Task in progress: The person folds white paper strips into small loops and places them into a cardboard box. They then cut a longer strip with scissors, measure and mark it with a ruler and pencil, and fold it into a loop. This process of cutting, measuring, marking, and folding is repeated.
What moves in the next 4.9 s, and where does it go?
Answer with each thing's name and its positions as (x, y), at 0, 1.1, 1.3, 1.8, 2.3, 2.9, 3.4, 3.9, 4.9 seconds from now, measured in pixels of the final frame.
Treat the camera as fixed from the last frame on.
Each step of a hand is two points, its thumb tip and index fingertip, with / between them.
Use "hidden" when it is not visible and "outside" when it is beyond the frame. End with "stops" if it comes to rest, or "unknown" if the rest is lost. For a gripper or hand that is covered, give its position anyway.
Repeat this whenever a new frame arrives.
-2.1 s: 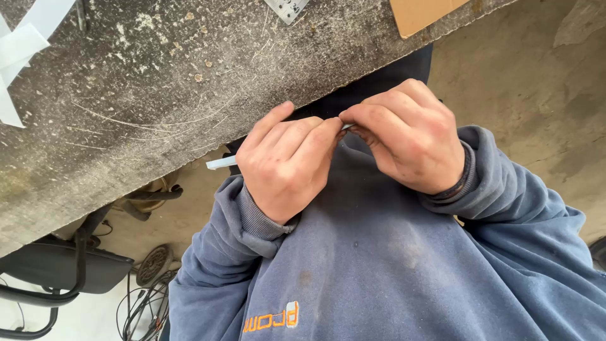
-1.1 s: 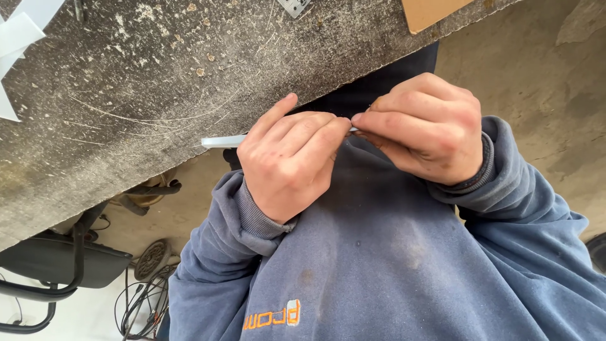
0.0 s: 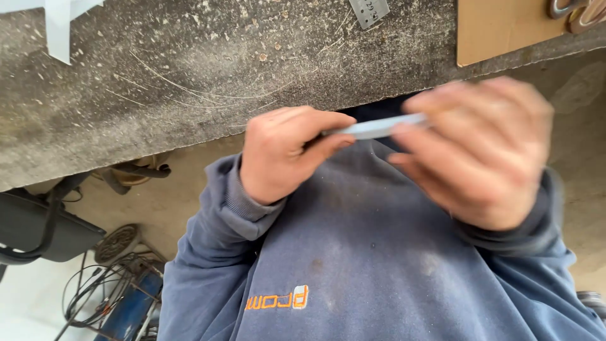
white translucent strip: (377, 128) (416, 121) (414, 121) (424, 121) (390, 123) (381, 128) (375, 120) (371, 119) (365, 116)
left hand: (352, 139)/(347, 120) (351, 138)/(349, 126) (351, 138)/(348, 129) (369, 138)/(369, 122) (349, 124)/(355, 117) (348, 135)/(366, 118) (354, 127)/(363, 111) (345, 131)/(355, 112) (348, 122)/(357, 105)
right hand: (394, 153)/(405, 123) (365, 140)/(368, 120) (367, 136)/(368, 120) (374, 138)/(376, 119) (371, 131)/(384, 113) (379, 129)/(381, 119) (377, 127)/(380, 116) (379, 129)/(387, 114) (388, 120)/(399, 107)

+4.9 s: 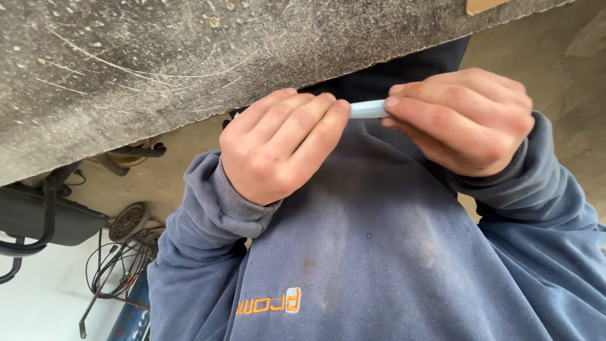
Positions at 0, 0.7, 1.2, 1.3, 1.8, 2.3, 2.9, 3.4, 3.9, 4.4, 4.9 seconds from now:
white translucent strip: (352, 111) (307, 118) (301, 130) (301, 131) (310, 130) (317, 128) (400, 129) (465, 161) (456, 210) (421, 199) (409, 187)
left hand: (331, 120)/(339, 99) (325, 130)/(337, 109) (353, 135)/(359, 110) (361, 128)/(361, 107) (345, 130)/(365, 111) (352, 139)/(376, 103) (379, 132)/(389, 112) (418, 147)/(445, 106) (448, 214)/(475, 205) (423, 203)/(436, 192) (411, 195)/(415, 182)
right hand: (382, 111)/(395, 95) (381, 123)/(390, 114) (384, 122)/(381, 113) (385, 120)/(380, 113) (382, 125)/(387, 108) (395, 117)/(391, 107) (401, 148)/(416, 109) (502, 165)/(518, 145) (441, 205)/(467, 186) (410, 194)/(429, 178) (402, 180)/(410, 164)

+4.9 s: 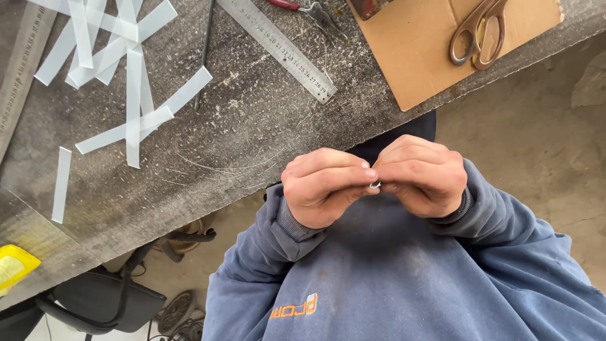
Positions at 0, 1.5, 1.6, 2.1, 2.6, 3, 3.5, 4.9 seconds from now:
white translucent strip: (375, 184) (449, 10) outside outside outside outside (450, 14) (441, 19)
left hand: (375, 188)/(369, 174) (355, 132)/(360, 124) (364, 138)/(369, 128) (375, 141)/(380, 132) (373, 139)/(378, 130) (373, 140)/(378, 131) (377, 139)/(381, 130) (368, 137)/(373, 129)
right hand: (375, 184)/(375, 171) (449, 20)/(456, 8) (448, 14)/outside (451, 7)/outside (437, 5)/(445, 4) (440, 8)/(452, 8) (449, 34)/(461, 15) (438, 35)/(450, 35)

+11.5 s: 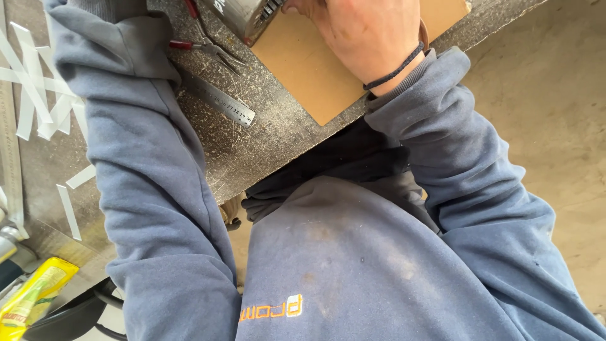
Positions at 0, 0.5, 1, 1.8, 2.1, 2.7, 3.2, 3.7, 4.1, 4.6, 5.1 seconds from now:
white translucent strip: hidden (109, 186) (109, 186) (109, 186) (109, 186) (111, 229) (209, 209) (227, 174) (227, 184) (258, 223) (222, 183)
gray metal cylinder with white writing (motor stator): (241, 8) outside outside (205, 43) stops

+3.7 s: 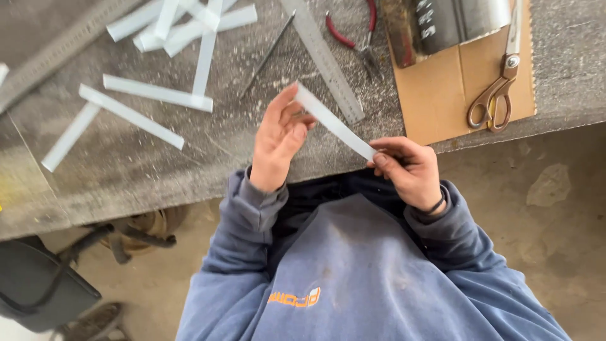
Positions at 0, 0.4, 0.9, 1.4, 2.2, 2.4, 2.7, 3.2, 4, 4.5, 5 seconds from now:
white translucent strip: (334, 123) (330, 131) (357, 171) (338, 125) (356, 105) (357, 107) (319, 150) (345, 145) (357, 151) stops
left hand: (299, 125)/(285, 84) (304, 128)/(298, 104) (340, 179)/(348, 165) (282, 110)/(287, 101) (278, 106)/(280, 95) (283, 108)/(289, 96) (304, 131)/(311, 124) (350, 159)/(346, 114) (361, 160)/(360, 116) (364, 163)/(369, 119) (360, 157)/(370, 124)
right hand: (378, 155)/(374, 142) (372, 157)/(367, 142) (366, 162)/(360, 150) (394, 146)/(391, 146) (396, 153)/(407, 152) (388, 166)/(395, 159) (389, 162)/(394, 154) (360, 142)/(361, 131) (365, 153)/(367, 150) (378, 150)/(376, 141) (376, 151)/(373, 156)

